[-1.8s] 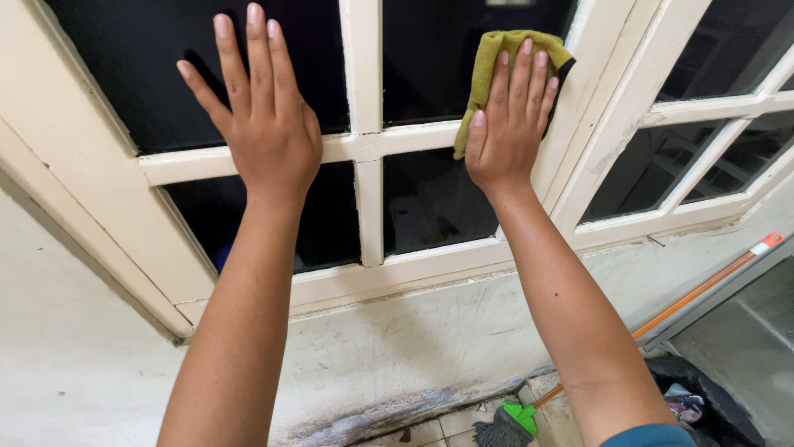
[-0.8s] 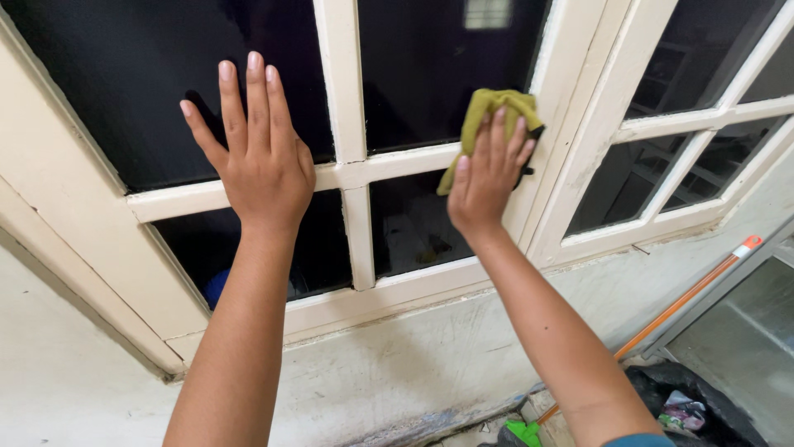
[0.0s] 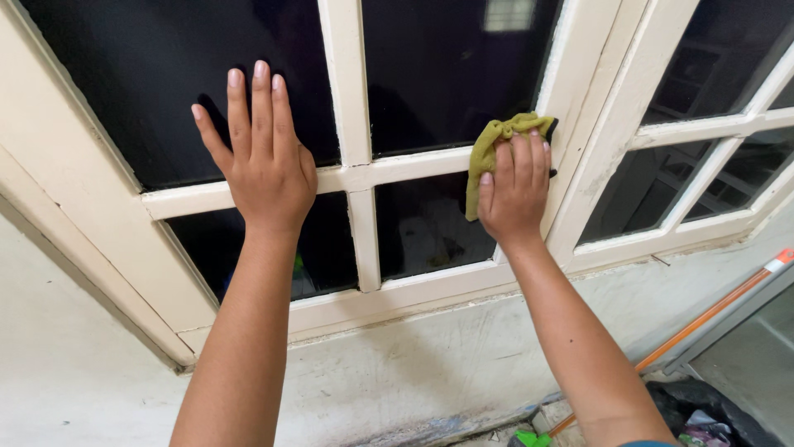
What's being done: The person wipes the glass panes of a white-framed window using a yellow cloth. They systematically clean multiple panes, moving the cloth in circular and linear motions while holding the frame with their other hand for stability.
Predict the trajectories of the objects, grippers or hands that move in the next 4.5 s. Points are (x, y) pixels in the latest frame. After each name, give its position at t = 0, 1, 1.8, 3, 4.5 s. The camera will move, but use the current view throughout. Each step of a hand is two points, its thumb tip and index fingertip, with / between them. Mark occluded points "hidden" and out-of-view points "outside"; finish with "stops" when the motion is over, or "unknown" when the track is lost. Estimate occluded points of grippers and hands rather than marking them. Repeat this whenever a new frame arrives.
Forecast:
yellow cleaning cloth: (506, 151) (474, 59) (491, 82) (459, 119) (384, 17)
left hand: (275, 134)/(273, 80) (273, 140)/(262, 83) (267, 140)/(258, 83) (266, 138)/(273, 105) (283, 147)/(289, 128)
right hand: (487, 172)/(500, 142) (434, 69)/(450, 14) (453, 88)/(478, 36) (435, 126)/(453, 80) (374, 24)/outside

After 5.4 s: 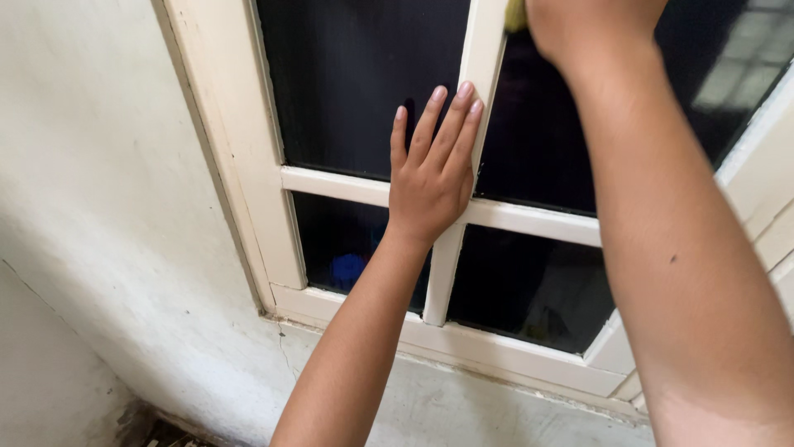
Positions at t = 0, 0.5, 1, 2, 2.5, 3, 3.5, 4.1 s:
yellow cleaning cloth: hidden hidden outside (655, 147) (651, 173) (617, 246) (509, 221) (656, 180)

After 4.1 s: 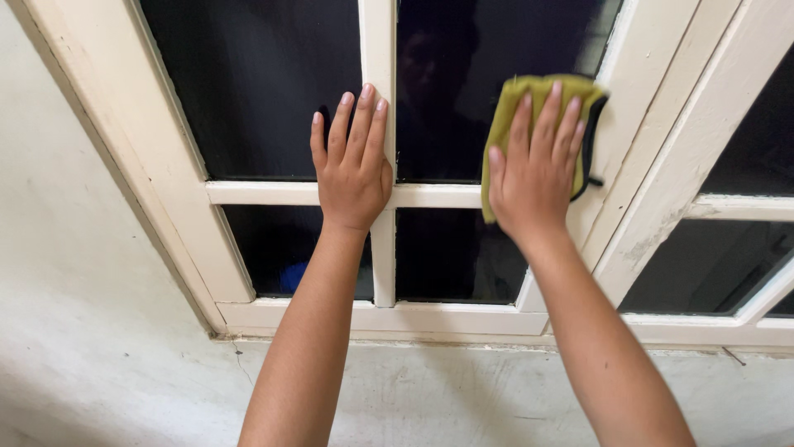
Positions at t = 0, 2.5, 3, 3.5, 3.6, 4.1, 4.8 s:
yellow cleaning cloth: (543, 134) hidden outside (415, 14) (406, 47) (399, 113) (242, 98)
left hand: (368, 143)/(382, 101) (371, 148)/(382, 100) (200, 154)/(158, 106) (191, 160)/(156, 116) (192, 161)/(158, 117) (195, 162)/(164, 116) (189, 166)/(166, 120)

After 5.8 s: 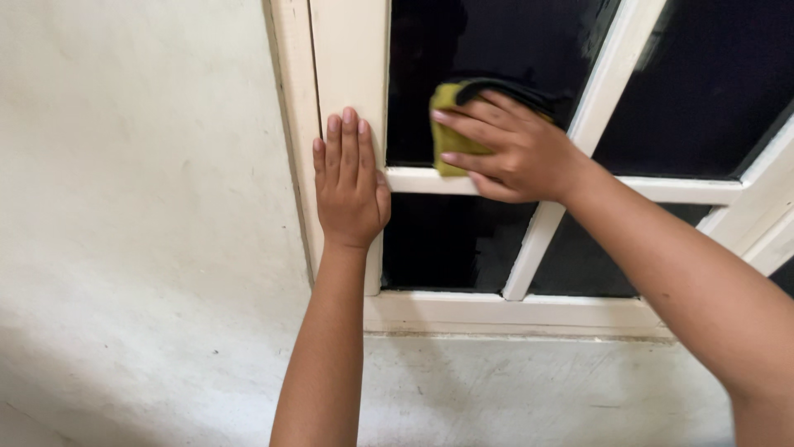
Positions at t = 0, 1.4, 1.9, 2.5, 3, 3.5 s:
yellow cleaning cloth: (486, 122) (506, 70) (450, 26) (445, 35) (476, 77) (537, 35)
left hand: (364, 169)/(360, 117) (363, 174)/(352, 119) (369, 172)/(358, 121) (365, 175)/(359, 127) (358, 178)/(353, 127) (355, 181)/(349, 130)
right hand: (465, 170)/(445, 155) (469, 104)/(474, 44) (423, 16)/outside (397, 45)/outside (432, 89)/(437, 31) (493, 30)/outside

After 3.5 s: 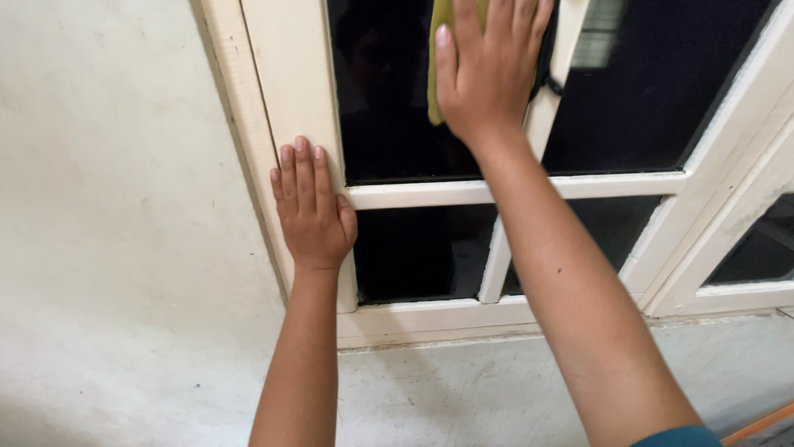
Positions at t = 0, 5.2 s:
yellow cleaning cloth: (486, 43) outside
right hand: (444, 41)/outside outside

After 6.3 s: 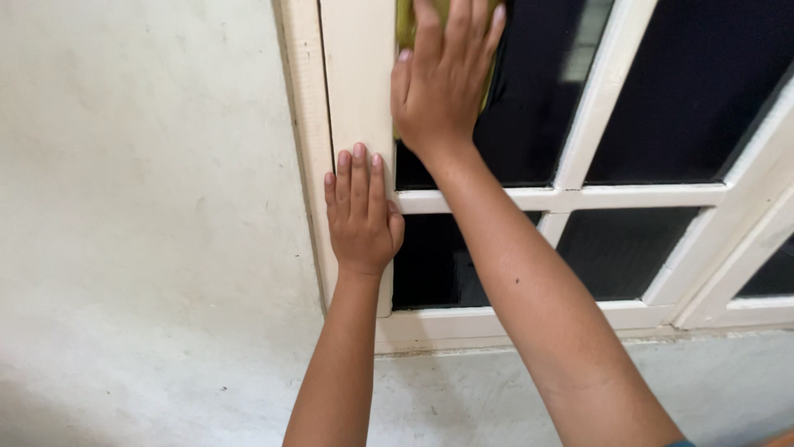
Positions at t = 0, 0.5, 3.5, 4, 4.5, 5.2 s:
yellow cleaning cloth: (447, 50) (436, 136) hidden hidden (398, 67) (419, 134)
right hand: (407, 51)/outside (405, 169)/(405, 118) unknown

